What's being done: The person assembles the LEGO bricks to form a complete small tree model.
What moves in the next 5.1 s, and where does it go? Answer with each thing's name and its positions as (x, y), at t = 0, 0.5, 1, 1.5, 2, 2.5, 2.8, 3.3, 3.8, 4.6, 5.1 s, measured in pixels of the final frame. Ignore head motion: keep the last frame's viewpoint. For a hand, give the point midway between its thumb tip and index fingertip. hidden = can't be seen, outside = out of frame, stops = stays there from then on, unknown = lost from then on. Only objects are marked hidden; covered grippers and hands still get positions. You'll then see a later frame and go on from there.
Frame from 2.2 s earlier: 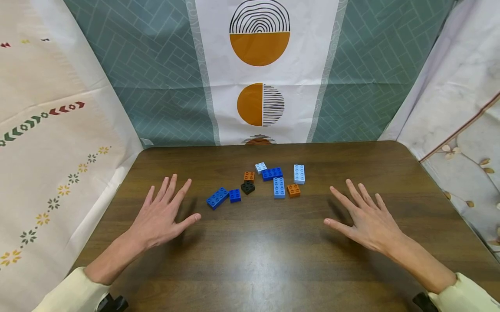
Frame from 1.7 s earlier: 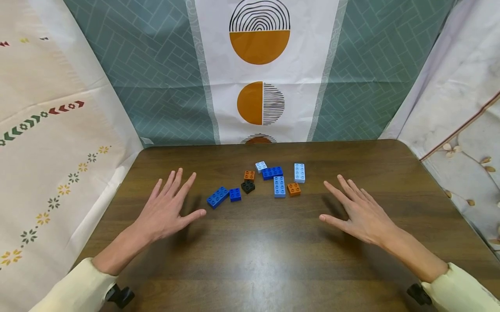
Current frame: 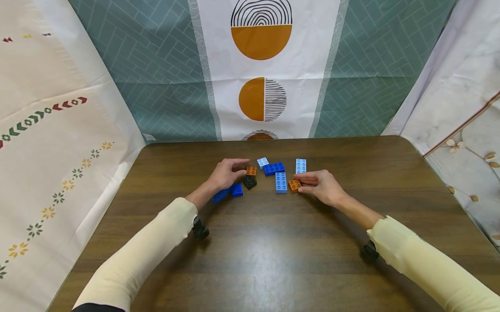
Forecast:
orange square LEGO brick: (252, 172) (252, 172) (252, 173) (248, 165) (247, 168) (253, 186) (256, 197) (261, 210) (264, 214) stops
orange square LEGO brick: (295, 185) (294, 184) (293, 185) (294, 181) (284, 191) (273, 205) (269, 211) (266, 219) stops
left hand: (245, 167) (248, 169) (249, 171) (245, 166) (243, 168) (248, 187) (251, 197) (257, 211) (260, 213) stops
right hand: (294, 183) (294, 183) (294, 183) (294, 180) (283, 190) (273, 204) (268, 210) (265, 216) stops

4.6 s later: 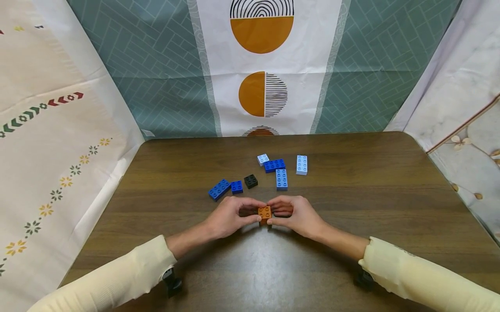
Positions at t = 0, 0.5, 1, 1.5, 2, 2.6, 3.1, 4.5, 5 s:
left hand: (261, 212) (263, 212) (262, 213) (262, 213) (262, 213) (262, 213) (262, 215) (248, 178) (248, 177)

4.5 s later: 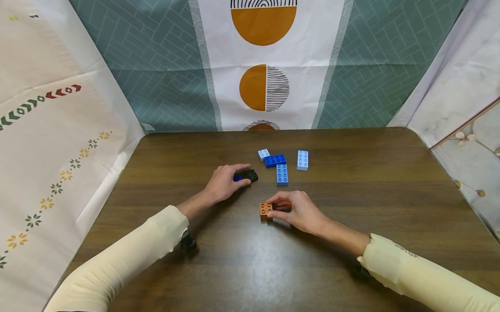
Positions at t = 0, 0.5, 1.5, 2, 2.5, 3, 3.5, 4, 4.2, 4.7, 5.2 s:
black square LEGO brick: (252, 176) (251, 174) (263, 198) (264, 202) stops
left hand: (249, 173) (248, 173) (258, 198) (260, 204) stops

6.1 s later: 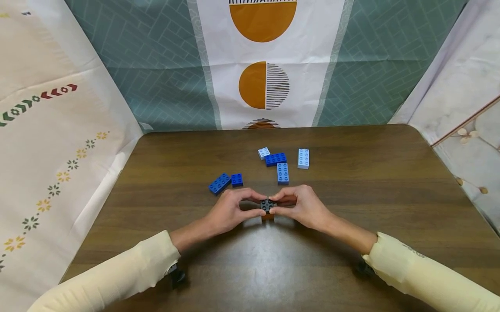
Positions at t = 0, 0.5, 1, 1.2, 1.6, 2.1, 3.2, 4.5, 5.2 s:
left hand: (264, 207) (264, 207) (264, 207) (264, 207) (262, 206) (242, 188) (214, 182) (213, 181) (225, 180)
right hand: (267, 207) (268, 207) (267, 207) (268, 207) (268, 207) (269, 200) (284, 172) (280, 170) (278, 173)

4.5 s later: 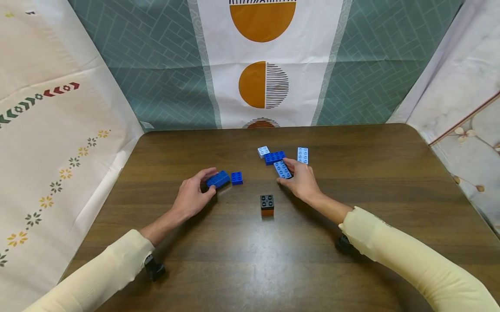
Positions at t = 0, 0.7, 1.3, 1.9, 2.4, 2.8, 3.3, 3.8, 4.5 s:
medium blue long LEGO brick: (218, 180) (227, 179) (245, 191) (252, 199) (253, 199) (253, 199) (253, 199) (253, 200) (253, 193)
light blue long LEGO brick: (283, 171) (282, 174) (286, 183) (282, 196) (280, 198) (281, 198) (280, 198) (281, 199) (280, 192)
left hand: (213, 179) (224, 178) (243, 190) (250, 199) (251, 200) (252, 200) (252, 201) (256, 201) (261, 195)
right hand: (279, 169) (277, 171) (280, 182) (276, 196) (273, 198) (273, 199) (273, 200) (273, 200) (265, 193)

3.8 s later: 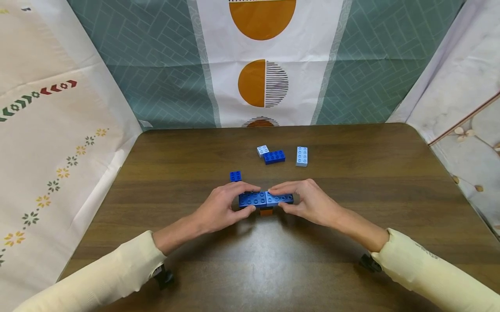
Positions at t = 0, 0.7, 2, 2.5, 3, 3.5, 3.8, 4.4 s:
left hand: (255, 200) (260, 195) (262, 193) (262, 194) (260, 190) (237, 158) (241, 153) (264, 150)
right hand: (272, 200) (264, 193) (264, 193) (265, 194) (264, 193) stops

